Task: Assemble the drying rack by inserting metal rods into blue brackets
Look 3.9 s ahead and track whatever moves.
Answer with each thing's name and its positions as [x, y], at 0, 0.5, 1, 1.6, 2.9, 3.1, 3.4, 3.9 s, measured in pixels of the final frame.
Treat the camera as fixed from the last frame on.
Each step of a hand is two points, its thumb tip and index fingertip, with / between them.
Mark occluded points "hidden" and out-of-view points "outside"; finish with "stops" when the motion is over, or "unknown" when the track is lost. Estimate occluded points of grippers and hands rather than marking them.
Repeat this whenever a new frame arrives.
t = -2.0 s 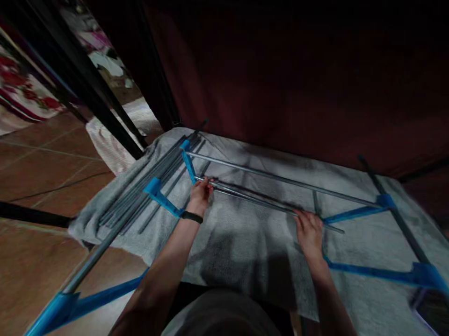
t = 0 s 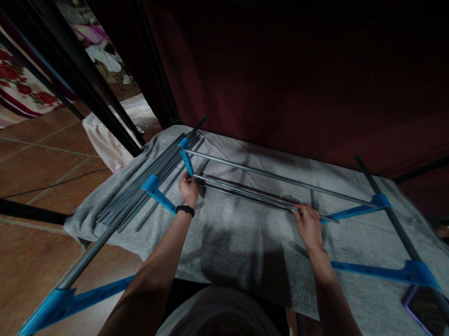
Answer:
silver metal rod: [253, 193] [252, 192] [254, 194] [258, 196] stops
left hand: [195, 178]/[194, 173] [194, 179]/[189, 170] [229, 199]/[236, 188] [253, 203]/[263, 196] [253, 199]/[261, 195] [254, 199]/[261, 195] [254, 199]/[263, 194] [259, 201]/[270, 195]
right hand: [294, 211]/[293, 209] [293, 211]/[291, 209] [294, 211]/[291, 209] [294, 210]/[290, 209] [329, 224]/[340, 218] [329, 221]/[333, 213] [326, 218]/[329, 213] [325, 217]/[329, 211]

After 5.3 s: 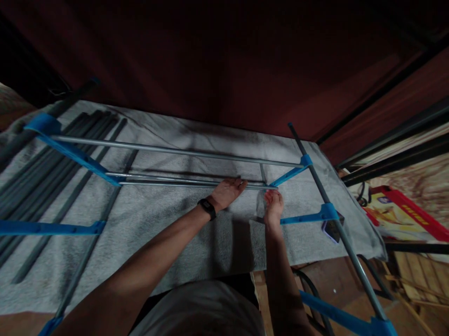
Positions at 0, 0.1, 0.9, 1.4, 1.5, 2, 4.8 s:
silver metal rod: [209, 181] [209, 181] [201, 183] [204, 183] [204, 182] [207, 185] [200, 195]
left hand: [235, 190]/[246, 184] [235, 191]/[245, 185] [117, 191]/[93, 178] [113, 180]/[109, 175] stops
right hand: [274, 191]/[272, 190] [273, 189]/[269, 190] [268, 187]/[271, 188] [269, 187]/[272, 190] [269, 187]/[273, 190] [270, 187]/[272, 187] [254, 197]/[254, 197]

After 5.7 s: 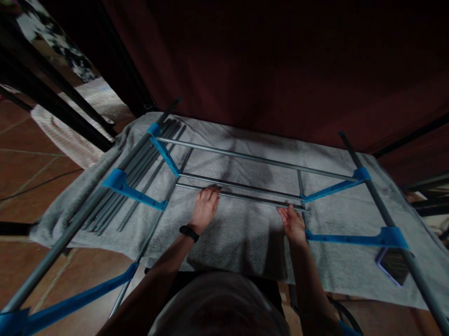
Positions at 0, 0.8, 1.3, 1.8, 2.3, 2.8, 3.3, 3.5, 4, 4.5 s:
silver metal rod: [240, 197] [241, 199] [241, 197] [240, 192] [241, 188] [241, 186] [239, 183] [238, 183] [238, 181] [234, 183]
left hand: [217, 200]/[221, 192] [228, 202]/[234, 198] [233, 202]/[236, 198] [236, 196]/[236, 192] [238, 192]/[237, 189] [239, 189]/[238, 186] [239, 186]/[239, 182] [239, 186]/[240, 182] [240, 185]/[241, 180] [241, 187]/[243, 181]
right hand: [290, 207]/[290, 211] [290, 208]/[290, 211] [294, 203]/[292, 206] [298, 196]/[298, 198] [299, 191]/[300, 193] [301, 192]/[300, 194] [313, 206]/[322, 200] [313, 203]/[322, 194] stops

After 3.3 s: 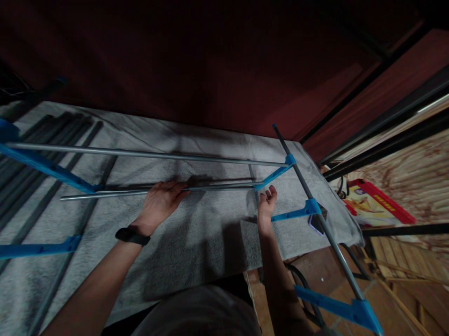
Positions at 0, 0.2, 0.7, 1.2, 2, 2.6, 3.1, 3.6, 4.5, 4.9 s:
silver metal rod: [187, 189] [186, 189] [185, 187] [180, 190] [184, 188] [183, 183] [187, 184] [181, 187] [177, 190] [181, 189]
left hand: [187, 193]/[187, 187] [187, 192]/[188, 187] [187, 190]/[189, 184] [189, 193]/[192, 185] [189, 192]/[193, 187] [193, 187]/[195, 182] [193, 188]/[195, 182] [188, 189]/[194, 185] [78, 196]/[71, 198] [76, 192]/[78, 194]
right hand: [262, 194]/[269, 187] [262, 192]/[268, 182] [261, 192]/[267, 182] [260, 193]/[268, 184] [260, 193]/[268, 184] [261, 192]/[267, 183] [262, 192]/[268, 183] [226, 196]/[222, 184] [215, 191]/[209, 184] [215, 192]/[210, 185]

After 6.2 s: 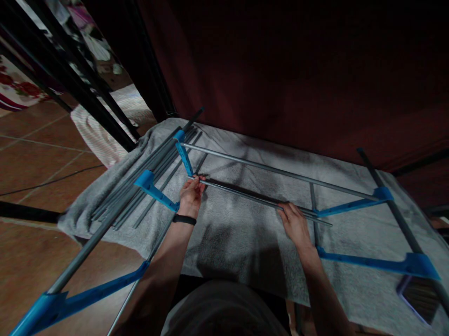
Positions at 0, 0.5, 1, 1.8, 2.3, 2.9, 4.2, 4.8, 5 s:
silver metal rod: [250, 197] [249, 198] [248, 198] [244, 193] [258, 165] [244, 182] [257, 206] [257, 205] [252, 203]
left hand: [198, 178]/[197, 178] [202, 178]/[201, 178] [209, 182]/[207, 181] [238, 192]/[236, 185] [271, 173]/[266, 157] [240, 176]/[238, 173] [246, 209]/[255, 205] [252, 207]/[256, 200] [249, 206]/[253, 202]
right hand: [280, 211]/[277, 207] [281, 213]/[278, 207] [281, 215]/[276, 208] [286, 215]/[281, 211] [282, 209]/[279, 207] [289, 207]/[281, 196] [278, 215]/[275, 209] [294, 223]/[287, 209] [295, 226]/[289, 214]

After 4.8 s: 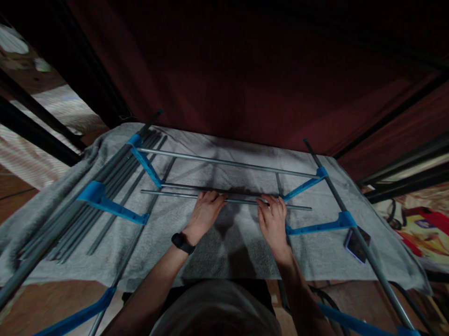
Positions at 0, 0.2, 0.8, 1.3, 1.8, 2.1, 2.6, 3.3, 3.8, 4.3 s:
silver metal rod: [229, 201] [224, 200] [227, 218] [230, 221] [225, 217] [218, 211] [217, 198] [223, 197] [225, 195] [225, 194]
left hand: [224, 204]/[228, 197] [222, 204]/[225, 199] [223, 222]/[230, 220] [222, 219]/[229, 217] [218, 218]/[222, 218] [210, 213]/[216, 210] [213, 201]/[217, 196] [223, 200]/[223, 197] [224, 198]/[224, 196] [226, 197]/[225, 194]
right hand: [262, 211]/[255, 200] [264, 213]/[259, 204] [256, 238]/[252, 232] [248, 237]/[244, 236] [245, 229]/[242, 225] [247, 223]/[242, 218] [260, 203]/[255, 193] [277, 199]/[280, 199] [279, 194]/[281, 197] [280, 193]/[282, 197]

